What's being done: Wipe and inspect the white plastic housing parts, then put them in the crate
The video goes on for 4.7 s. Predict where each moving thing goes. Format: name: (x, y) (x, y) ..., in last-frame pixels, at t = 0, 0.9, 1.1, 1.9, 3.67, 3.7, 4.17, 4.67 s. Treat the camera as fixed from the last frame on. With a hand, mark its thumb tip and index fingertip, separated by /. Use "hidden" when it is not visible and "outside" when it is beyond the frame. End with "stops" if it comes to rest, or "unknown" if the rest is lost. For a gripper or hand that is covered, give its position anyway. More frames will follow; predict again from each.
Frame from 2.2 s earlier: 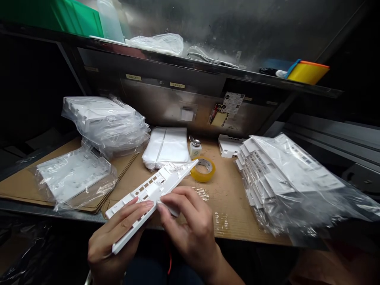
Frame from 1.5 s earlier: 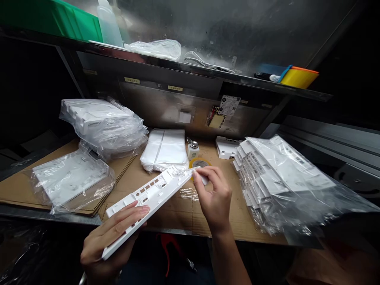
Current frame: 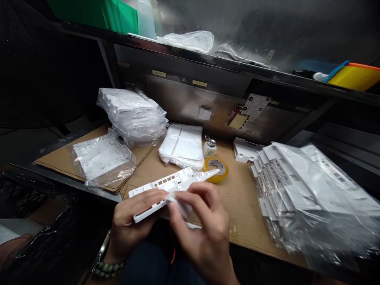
white plastic housing panel: (169, 194) (177, 190) (187, 180) (170, 183) (160, 207) (160, 207) (171, 205) (189, 199)
small white wipe: (178, 203) (219, 193) (218, 206) (161, 225) (217, 176) (217, 175) (228, 176) (212, 164)
left hand: (161, 207)/(169, 200) (161, 204)/(156, 176) (128, 173)/(157, 161) (155, 174)/(148, 159) (121, 193)/(132, 178) (121, 194)/(132, 181) (149, 196)/(144, 175) (188, 193)/(177, 165)
right hand: (175, 205)/(174, 197) (217, 199)/(215, 191) (216, 210)/(219, 200) (156, 224)/(152, 221) (222, 180)/(220, 173) (221, 180)/(219, 174) (225, 178)/(226, 173) (211, 171)/(210, 161)

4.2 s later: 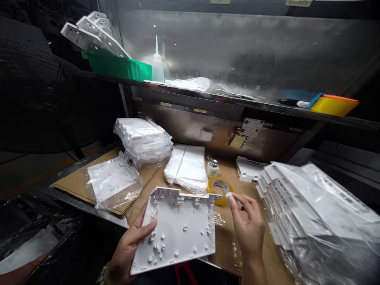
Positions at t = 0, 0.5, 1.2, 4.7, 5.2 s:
white plastic housing panel: (177, 228) (195, 221) (172, 211) (133, 261) (244, 234)
small white wipe: (232, 197) (213, 186) (222, 188) (221, 191) hidden
left hand: (157, 218)/(151, 196) (194, 214)/(183, 186) (143, 203)/(150, 192) (95, 242)/(106, 223) (192, 177)/(190, 173)
right hand: (229, 198)/(229, 194) (213, 193)/(212, 184) (220, 186)/(221, 183) unknown

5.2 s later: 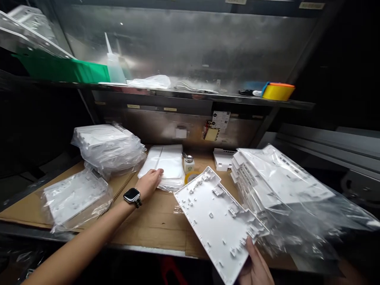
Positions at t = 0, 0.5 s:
left hand: (165, 178)/(164, 174) (161, 169)/(159, 167)

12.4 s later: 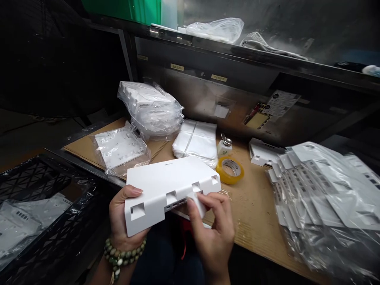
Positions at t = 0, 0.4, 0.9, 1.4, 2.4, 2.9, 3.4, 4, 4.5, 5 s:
white plastic housing panel: (171, 188) (170, 189) (172, 188) (174, 187) (174, 192) (181, 189) (193, 185) (193, 187) (188, 185) (187, 184)
small white wipe: (197, 203) (192, 205) (217, 202) (178, 205) (234, 191) (249, 196) (276, 203) (222, 196) (226, 195) (211, 196)
right hand: (193, 203)/(196, 198) (190, 202)/(189, 198) (214, 201)/(218, 197) (175, 206)/(175, 201) (239, 190)/(229, 187) (251, 197)/(251, 193) (278, 207)/(276, 201) (215, 195)/(213, 192) (224, 190)/(225, 186) (204, 195)/(203, 191)

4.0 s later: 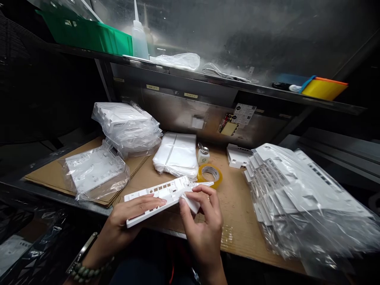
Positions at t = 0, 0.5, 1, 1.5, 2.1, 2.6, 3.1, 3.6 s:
white plastic housing panel: (166, 198) (162, 197) (161, 196) (159, 195) (161, 199) (158, 197) (161, 198) (160, 195)
small white wipe: (190, 203) (194, 201) (180, 204) (178, 202) (233, 195) (209, 196) (196, 202) (174, 207)
left hand: (150, 213)/(164, 204) (145, 211)/(157, 202) (145, 213)/(161, 203) (143, 212)/(158, 204) (140, 208)/(146, 200) (145, 208)/(152, 200) (145, 210)/(155, 204) (145, 214)/(159, 205)
right hand: (184, 203)/(182, 199) (192, 197)/(193, 192) (174, 204)/(172, 200) (175, 199)/(173, 197) (229, 194)/(233, 192) (205, 197)/(206, 192) (192, 203)/(193, 196) (174, 205)/(173, 197)

